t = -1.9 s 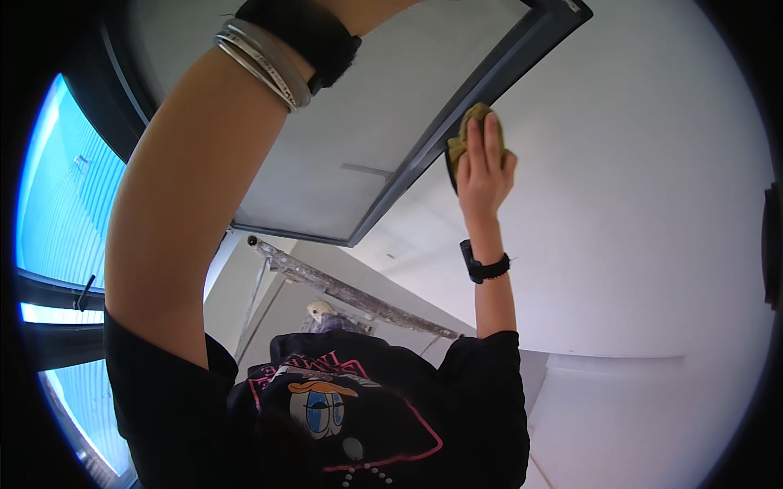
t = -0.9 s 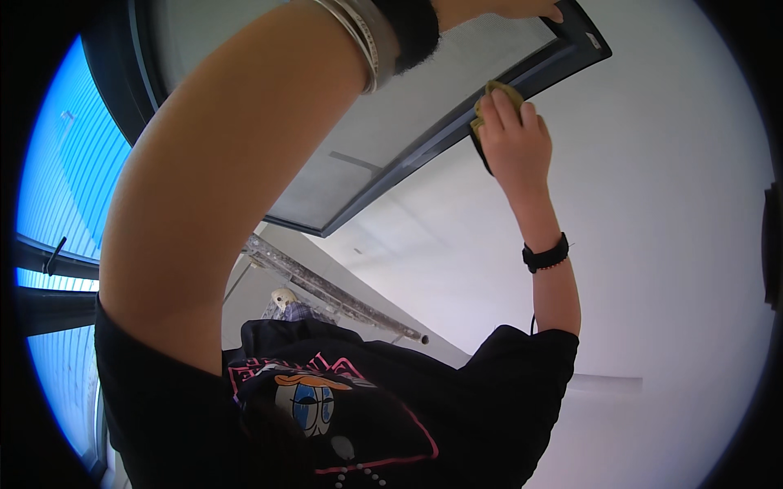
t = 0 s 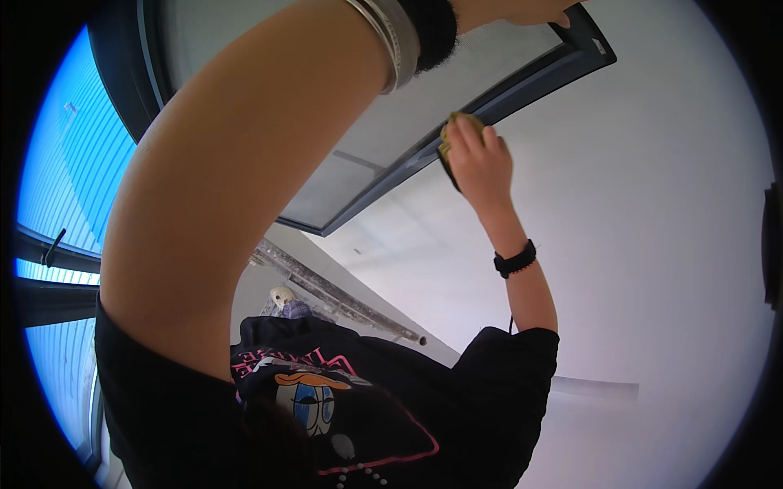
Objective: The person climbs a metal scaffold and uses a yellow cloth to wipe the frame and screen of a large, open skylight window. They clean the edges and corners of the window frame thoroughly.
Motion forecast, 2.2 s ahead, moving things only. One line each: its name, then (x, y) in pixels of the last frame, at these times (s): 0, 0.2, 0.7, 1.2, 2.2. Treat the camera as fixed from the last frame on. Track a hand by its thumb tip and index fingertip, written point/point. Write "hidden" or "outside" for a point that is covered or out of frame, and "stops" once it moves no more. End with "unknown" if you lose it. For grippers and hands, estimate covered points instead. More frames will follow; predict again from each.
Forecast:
yellow cloth: (458, 139) (534, 86) (556, 74) (506, 101) (406, 165)
right hand: (456, 141)/(454, 128) (534, 93)/(536, 69) (551, 73)/(555, 58) (501, 100)/(504, 88) (401, 176)/(401, 164)

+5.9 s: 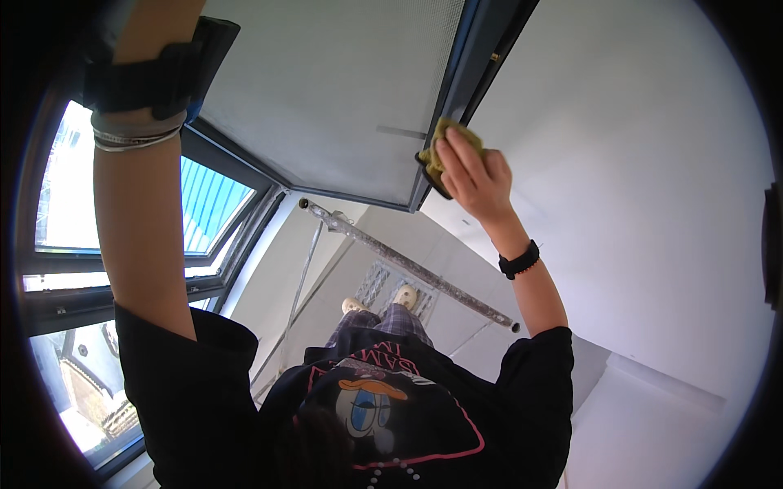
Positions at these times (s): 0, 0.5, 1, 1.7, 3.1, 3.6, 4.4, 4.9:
yellow cloth: (445, 153) (450, 139) (485, 147) (511, 97) (486, 117) (479, 113) (454, 157) (466, 151)
right hand: (447, 157)/(441, 142) (448, 134)/(448, 119) (489, 140)/(499, 122) (515, 84)/(514, 66) (492, 99)/(501, 86) (494, 90)/(505, 78) (458, 150)/(466, 138) (460, 141)/(470, 131)

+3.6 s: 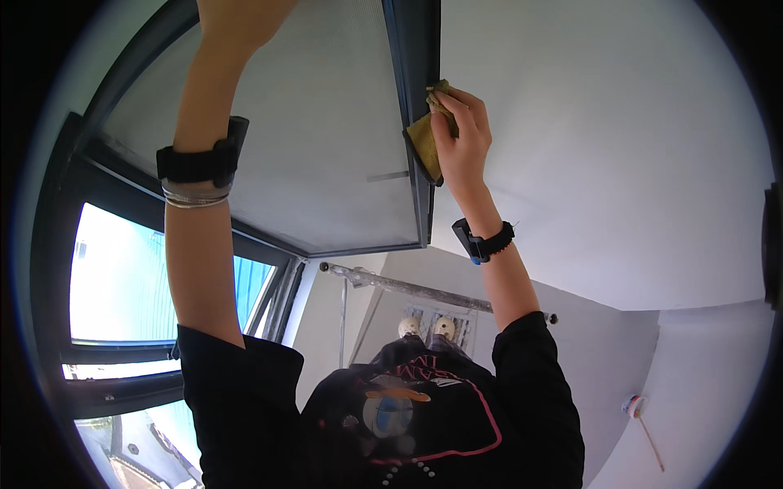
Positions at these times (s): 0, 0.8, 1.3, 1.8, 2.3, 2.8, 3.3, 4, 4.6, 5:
yellow cloth: (431, 132) (431, 177) (437, 167) (436, 189) (436, 202) (434, 212) (432, 226) (426, 230) (427, 242) (426, 243)
left hand: outside (407, 168)/(399, 155) (408, 189)/(407, 179) (412, 206)/(410, 197) (418, 225)/(415, 213) (421, 234)/(420, 224) (422, 244)/(419, 238) (414, 238)/(412, 232) (416, 246)/(416, 239) (418, 249)/(416, 239)
right hand: (435, 110)/(438, 97) (432, 170)/(434, 158) (430, 162)/(434, 150) (430, 188)/(433, 178) (429, 200)/(432, 191) (428, 214)/(432, 206) (426, 227)/(430, 219) (429, 222)/(433, 214) (431, 229)/(433, 223) (432, 232)/(433, 226)

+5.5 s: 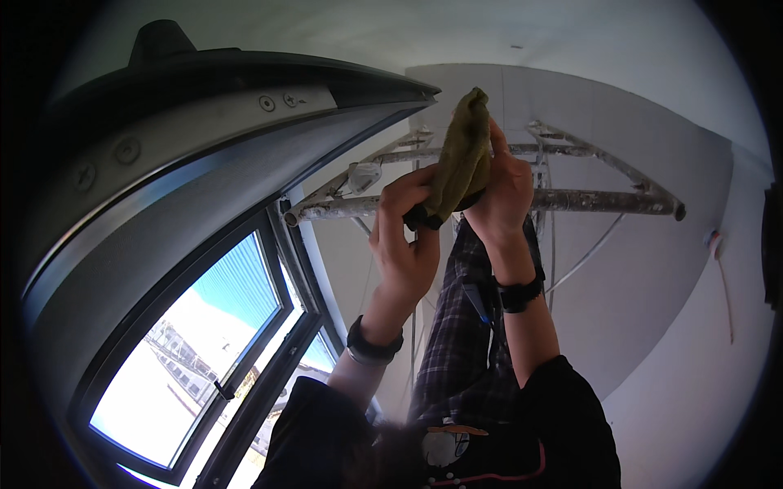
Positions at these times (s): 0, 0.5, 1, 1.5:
yellow cloth: (459, 159) (419, 187) (392, 212) (259, 174)
left hand: (433, 203)/(426, 186) (423, 205)/(385, 180) (399, 227)/(337, 198) (253, 174)/(239, 159)
right hand: (490, 151)/(480, 114) (447, 197)/(449, 166) (425, 194)/(437, 166) (279, 147)/(280, 143)

